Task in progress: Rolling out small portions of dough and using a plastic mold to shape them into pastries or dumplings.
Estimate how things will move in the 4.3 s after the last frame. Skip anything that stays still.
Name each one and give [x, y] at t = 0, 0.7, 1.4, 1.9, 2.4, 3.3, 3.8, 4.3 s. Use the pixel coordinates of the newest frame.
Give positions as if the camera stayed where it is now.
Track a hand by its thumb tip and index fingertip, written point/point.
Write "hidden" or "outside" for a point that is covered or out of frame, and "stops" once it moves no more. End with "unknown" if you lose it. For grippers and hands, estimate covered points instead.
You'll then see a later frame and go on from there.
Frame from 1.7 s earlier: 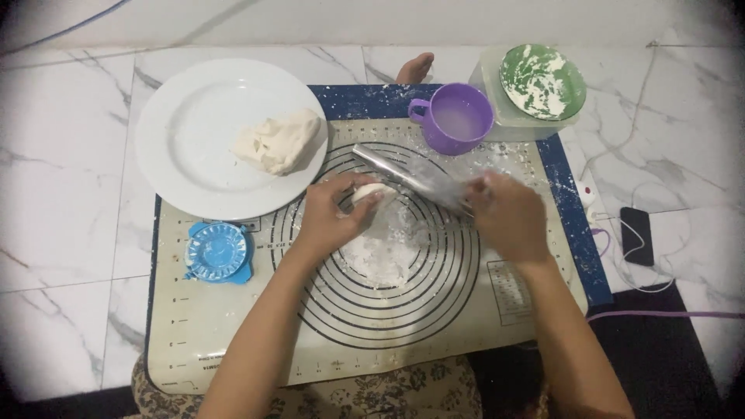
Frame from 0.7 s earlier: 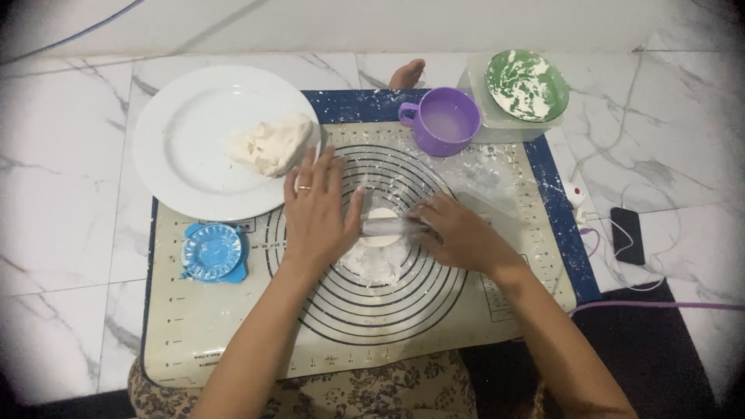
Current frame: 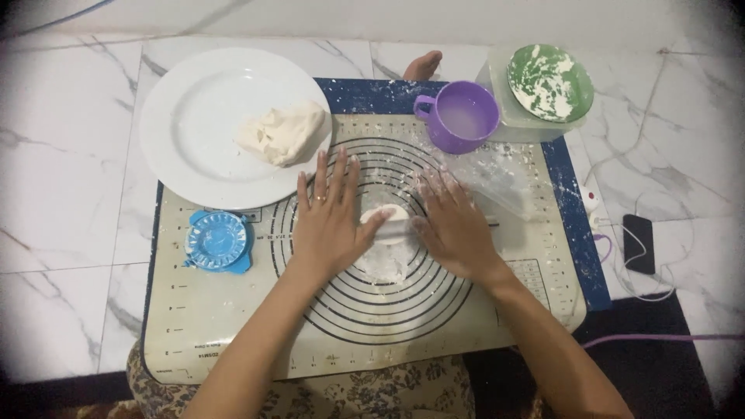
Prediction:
metal rolling pin: [398, 228] [398, 229] [399, 217] [401, 228] [395, 209] [396, 220] [397, 223] [403, 237]
left hand: [388, 210]/[356, 162] [390, 220]/[353, 162] [392, 211]/[355, 153] [397, 229]/[357, 170] [394, 196]/[358, 135] [394, 210]/[361, 150] [397, 220]/[355, 162] [401, 243]/[351, 183]
right hand: [411, 217]/[419, 186] [418, 223]/[420, 195] [412, 206]/[411, 177] [410, 227]/[412, 191] [394, 185]/[406, 175] [407, 198]/[407, 170] [411, 211]/[409, 185] [416, 232]/[421, 200]

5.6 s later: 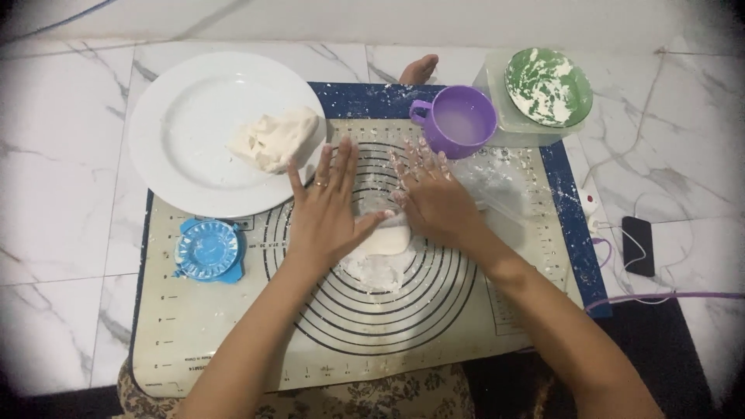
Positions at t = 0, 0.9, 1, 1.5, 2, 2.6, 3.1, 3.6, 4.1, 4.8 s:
metal rolling pin: [389, 219] [386, 215] [387, 220] [389, 229] [390, 231] [385, 206] [393, 242] [388, 215] [389, 219] [392, 224]
left hand: [388, 213]/[353, 151] [390, 215]/[358, 153] [392, 226]/[356, 159] [391, 227]/[354, 167] [394, 231]/[351, 172] [396, 201]/[365, 140] [412, 260]/[357, 193] [402, 214]/[360, 151] [401, 211]/[356, 150] [404, 216]/[359, 157]
right hand: [396, 193]/[396, 162] [387, 182]/[397, 172] [392, 201]/[408, 204] [410, 220]/[410, 205] [404, 221]/[406, 193] [390, 186]/[394, 169] [409, 237]/[410, 209] [393, 191]/[397, 162] [393, 192]/[397, 164] [394, 202]/[400, 168]

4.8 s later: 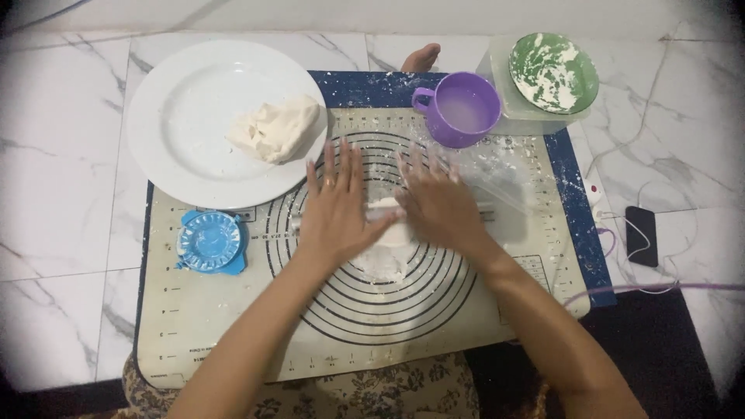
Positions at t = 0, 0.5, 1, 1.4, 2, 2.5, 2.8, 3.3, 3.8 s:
metal rolling pin: [391, 215] [397, 232] [389, 202] [393, 222] [392, 205] [392, 234] [390, 206] [397, 238] [392, 220]
left hand: [404, 207]/[357, 147] [416, 250]/[363, 185] [403, 193]/[368, 130] [411, 232]/[362, 165] [410, 206]/[369, 134] [422, 268]/[363, 192] [404, 194]/[358, 132] [419, 266]/[368, 195] [410, 215]/[360, 156]
right hand: [393, 192]/[399, 159] [407, 222]/[416, 193] [388, 166]/[386, 147] [400, 208]/[405, 174] [391, 189]/[393, 169] [401, 230]/[406, 194] [391, 175]/[393, 150] [402, 237]/[410, 215] [392, 202]/[403, 168]

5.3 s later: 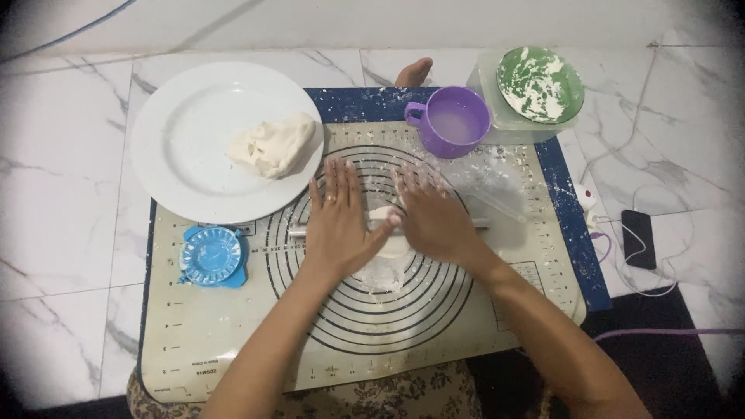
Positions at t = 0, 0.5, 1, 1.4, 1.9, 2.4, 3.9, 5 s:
metal rolling pin: [389, 227] [395, 231] [391, 224] [393, 232] [390, 233] [386, 210] [399, 197] [422, 179]
left hand: [399, 213]/[353, 166] [412, 226]/[362, 175] [407, 221]/[352, 167] [410, 225]/[358, 171] [411, 235]/[354, 178] [402, 198]/[356, 139] [329, 175]/[342, 146] [352, 175]/[339, 137]
right hand: [393, 213]/[396, 175] [398, 221]/[395, 188] [392, 211]/[403, 172] [392, 211]/[402, 175] [396, 221]/[406, 188] [392, 180]/[388, 173] [425, 211]/[435, 177] [494, 190]/[498, 177]

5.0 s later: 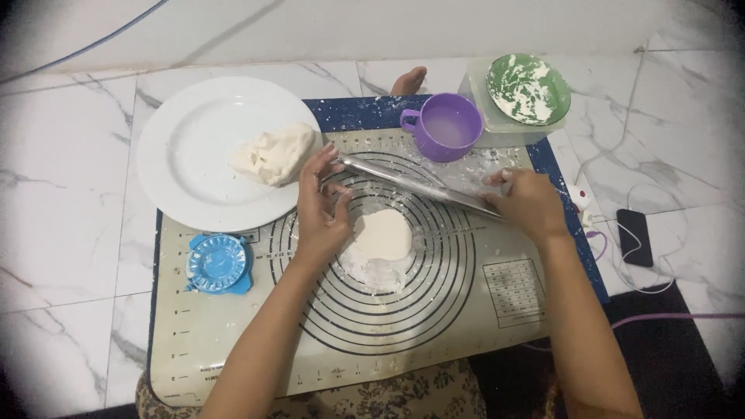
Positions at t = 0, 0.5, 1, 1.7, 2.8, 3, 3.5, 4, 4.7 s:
small piece of dough: [381, 235] [383, 233] [384, 231] [384, 232] [385, 232] [384, 232] [382, 232] [375, 227] [357, 203]
clear plastic sheet: [468, 180] [446, 177] [418, 207] [403, 222] [391, 239] [395, 244] [390, 252] [392, 247] [394, 242]
left hand: [350, 185]/[337, 149] [384, 202]/[359, 152] [385, 213]/[369, 163] [389, 228]/[382, 196] [375, 217]/[377, 209] [378, 219]/[378, 210] [375, 218]/[377, 208] [373, 211]/[377, 204] [355, 186]/[349, 172]
right hand: [490, 197]/[494, 184] [481, 194]/[482, 186] [450, 217]/[453, 210] [435, 225]/[436, 222] [423, 234]/[425, 233] [441, 239]/[443, 241] [408, 279]/[417, 276] [390, 266]/[397, 269] [364, 195]/[352, 179]

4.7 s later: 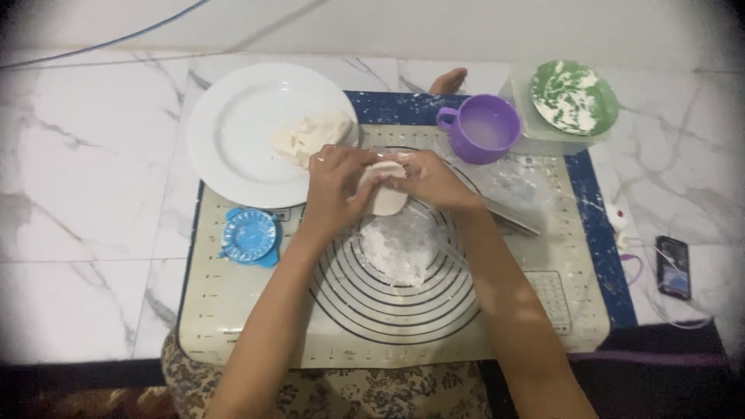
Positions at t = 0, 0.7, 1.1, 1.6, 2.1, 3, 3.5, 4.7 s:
small piece of dough: [384, 189] [391, 173] [446, 123] [410, 147] [400, 162] [401, 165] [407, 170] [419, 153]
blue plastic dumpling mold: [249, 235] [259, 234] [400, 182] [393, 179] [397, 170] [400, 165] [402, 168] [407, 157]
left hand: [384, 173]/[379, 159] [283, 242]/[228, 220] [408, 172]/[393, 169] [363, 135]/[394, 135] [378, 142]/[402, 139] [413, 176]/[398, 143] [413, 188]/[397, 140] [384, 150]/[399, 136]
right hand: [390, 185]/[380, 168] [407, 158]/[403, 154] [472, 120]/[463, 108] [431, 142]/[422, 122] [405, 161]/[411, 132] [413, 150]/[421, 134] [408, 154]/[415, 142] [414, 145]/[426, 128]

